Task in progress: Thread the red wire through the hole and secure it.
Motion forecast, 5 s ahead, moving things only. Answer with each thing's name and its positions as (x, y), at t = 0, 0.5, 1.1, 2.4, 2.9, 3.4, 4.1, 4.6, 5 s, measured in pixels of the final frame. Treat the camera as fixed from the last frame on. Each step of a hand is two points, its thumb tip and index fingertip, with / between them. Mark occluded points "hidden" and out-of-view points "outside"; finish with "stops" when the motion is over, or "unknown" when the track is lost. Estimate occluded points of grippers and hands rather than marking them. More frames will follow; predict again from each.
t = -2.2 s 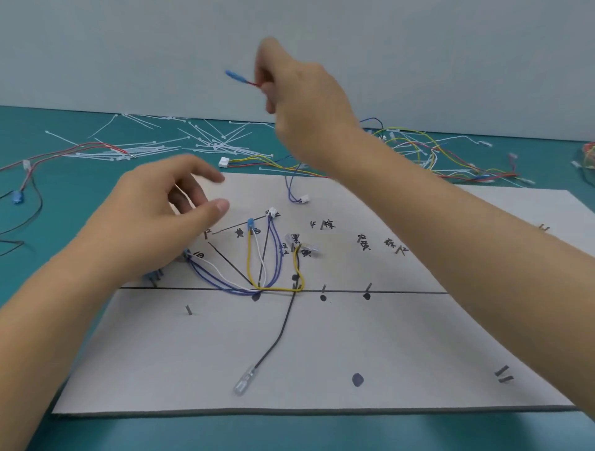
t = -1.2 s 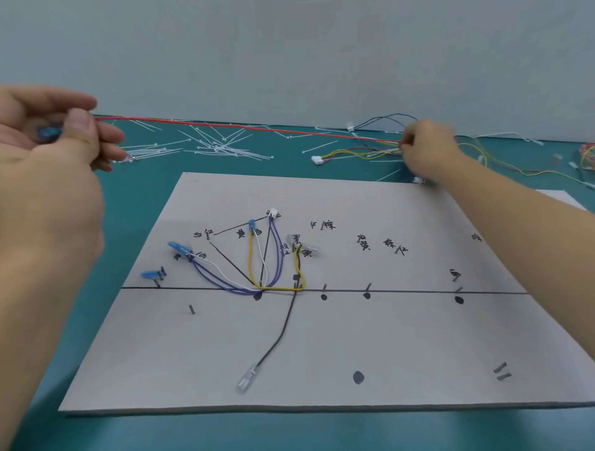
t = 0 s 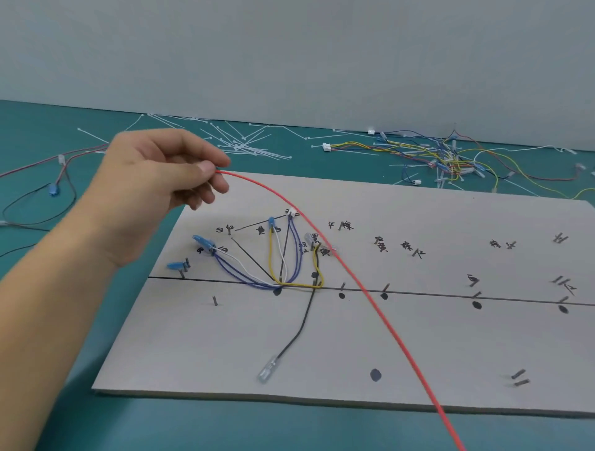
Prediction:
long red wire: (390, 328) (350, 323) (377, 283) (372, 292) (373, 287) (373, 282) (369, 281) (364, 286) (364, 289)
small blue connector sleeve: (176, 266) (176, 266) (176, 266) (178, 278) (179, 280) (188, 160) (245, 182) stops
left hand: (211, 174)/(227, 170) (261, 232)/(265, 223) (201, 255)/(205, 246) (167, 271)/(184, 254) (172, 265)/(172, 260) (194, 168)/(183, 177) (187, 210)/(184, 212) (179, 260)/(181, 254) (175, 254)/(172, 252)

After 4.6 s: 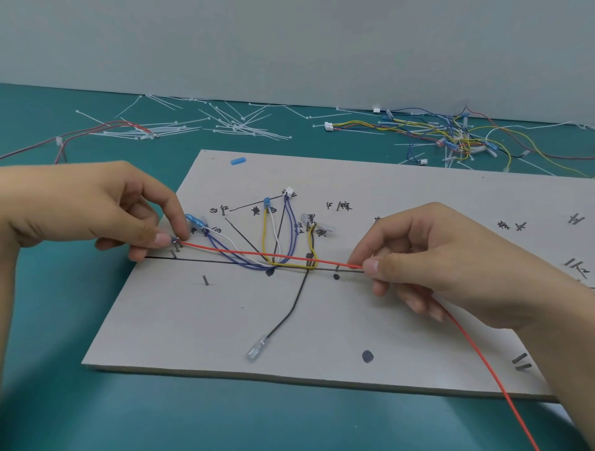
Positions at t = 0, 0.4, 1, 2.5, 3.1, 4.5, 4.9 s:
long red wire: (359, 267) (360, 270) (364, 268) (381, 272) (370, 275) (371, 263) (374, 262)
left hand: (169, 240)/(175, 234) (165, 234)/(166, 233) (164, 242)/(162, 236) (276, 264)/(277, 255) (282, 266)/(274, 263) (253, 266)/(224, 250) (262, 257)/(235, 246)
right hand: (366, 267)/(358, 272) (367, 270)/(358, 275) (371, 270)/(370, 276) (390, 272)/(399, 271) (387, 268)/(389, 277) (400, 260)/(399, 270) (424, 264)/(426, 248)

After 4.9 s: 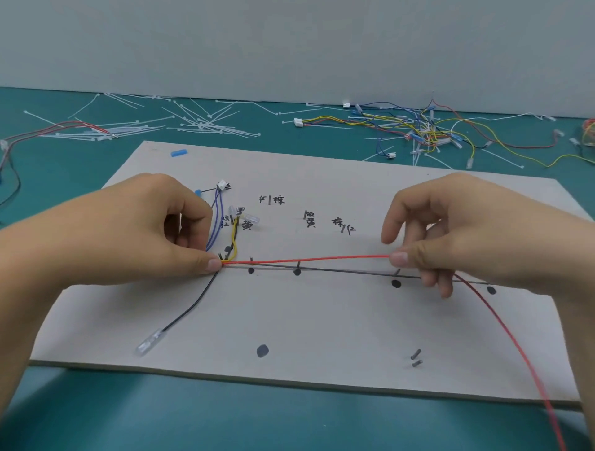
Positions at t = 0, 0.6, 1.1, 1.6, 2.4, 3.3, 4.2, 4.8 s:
long red wire: (339, 258) (339, 270) (343, 267) (347, 269) (320, 263) (329, 273) (340, 273) (338, 256)
left hand: (223, 260)/(197, 250) (243, 258)/(290, 262) (304, 264)/(298, 269) (310, 260)/(298, 266) (279, 264)/(275, 271) (324, 274)/(311, 282) (323, 267)/(325, 277) (321, 251)/(324, 258)
right hand: (390, 257)/(389, 241) (384, 275)/(386, 268) (382, 271)/(407, 276) (396, 270)/(409, 275) (378, 274)/(382, 271) (375, 267)/(369, 275) (420, 279)/(430, 285) (412, 258)/(421, 265)

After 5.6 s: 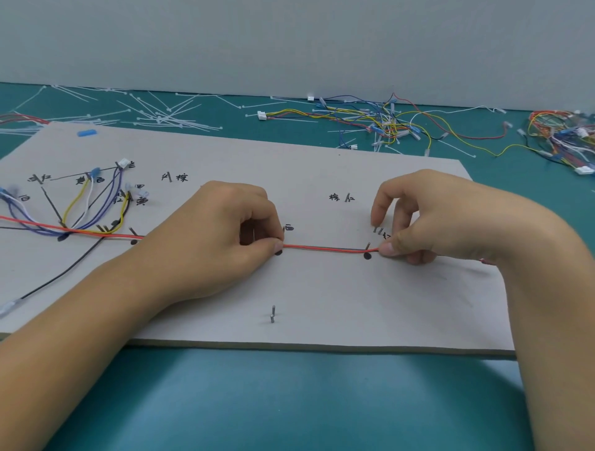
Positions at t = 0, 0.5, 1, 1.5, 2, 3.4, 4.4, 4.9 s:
long red wire: (293, 246) (293, 247) (292, 247) (238, 253) (178, 243) (175, 243) (217, 256) (235, 258)
left hand: (274, 244)/(277, 251) (276, 241)/(278, 248) (271, 242)/(275, 250) (250, 218)/(249, 225) (313, 256)/(323, 255) (304, 256)/(324, 261) (245, 229)/(247, 224) (235, 244)/(242, 223)
right hand: (379, 250)/(378, 223) (376, 238)/(379, 232) (375, 233)/(384, 232) (325, 236)/(344, 234) (367, 237)/(389, 228) (381, 190)/(365, 194) (335, 229)/(334, 233) (334, 228)/(335, 234)

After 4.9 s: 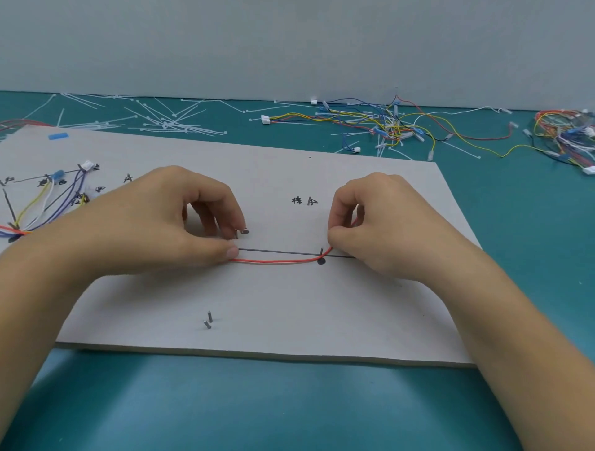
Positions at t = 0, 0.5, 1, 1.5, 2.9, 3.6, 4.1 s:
long red wire: (240, 261) (216, 258) (307, 260) (324, 269) stops
left hand: (240, 247)/(246, 226) (220, 243)/(251, 224) (297, 242)/(313, 234) (236, 242)/(226, 218) (278, 244)/(281, 243) (213, 205)/(225, 211) (213, 211)/(225, 215)
right hand: (337, 231)/(339, 236) (337, 231)/(341, 236) (404, 222)/(400, 227) (320, 228)/(315, 237) (375, 228)/(366, 238) (331, 236)/(346, 244) (324, 239)/(330, 248)

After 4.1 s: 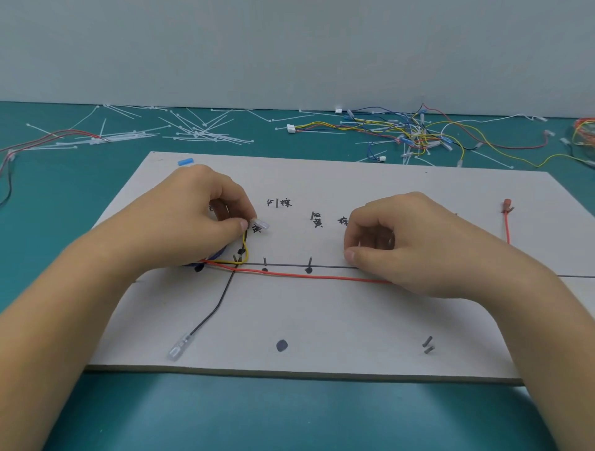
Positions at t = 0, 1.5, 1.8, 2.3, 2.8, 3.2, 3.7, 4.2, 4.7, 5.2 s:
long red wire: (349, 279) (303, 276) (302, 276) (299, 267) (298, 269) (298, 269) (305, 267) (327, 276) stops
left hand: (242, 218)/(253, 223) (252, 226)/(260, 224) (270, 233)/(262, 213) (277, 264)/(272, 256) (272, 263)/(268, 260) (264, 263)/(261, 262) (269, 263)/(269, 265) (293, 277)/(287, 278) stops
right hand: (350, 249)/(357, 258) (312, 258)/(315, 265) (313, 257)/(319, 266) (313, 258)/(318, 265) (314, 258)/(320, 267) (310, 259)/(317, 265) (326, 258)/(333, 265) (344, 267)/(357, 272) (344, 268)/(355, 274) (345, 267)/(352, 274)

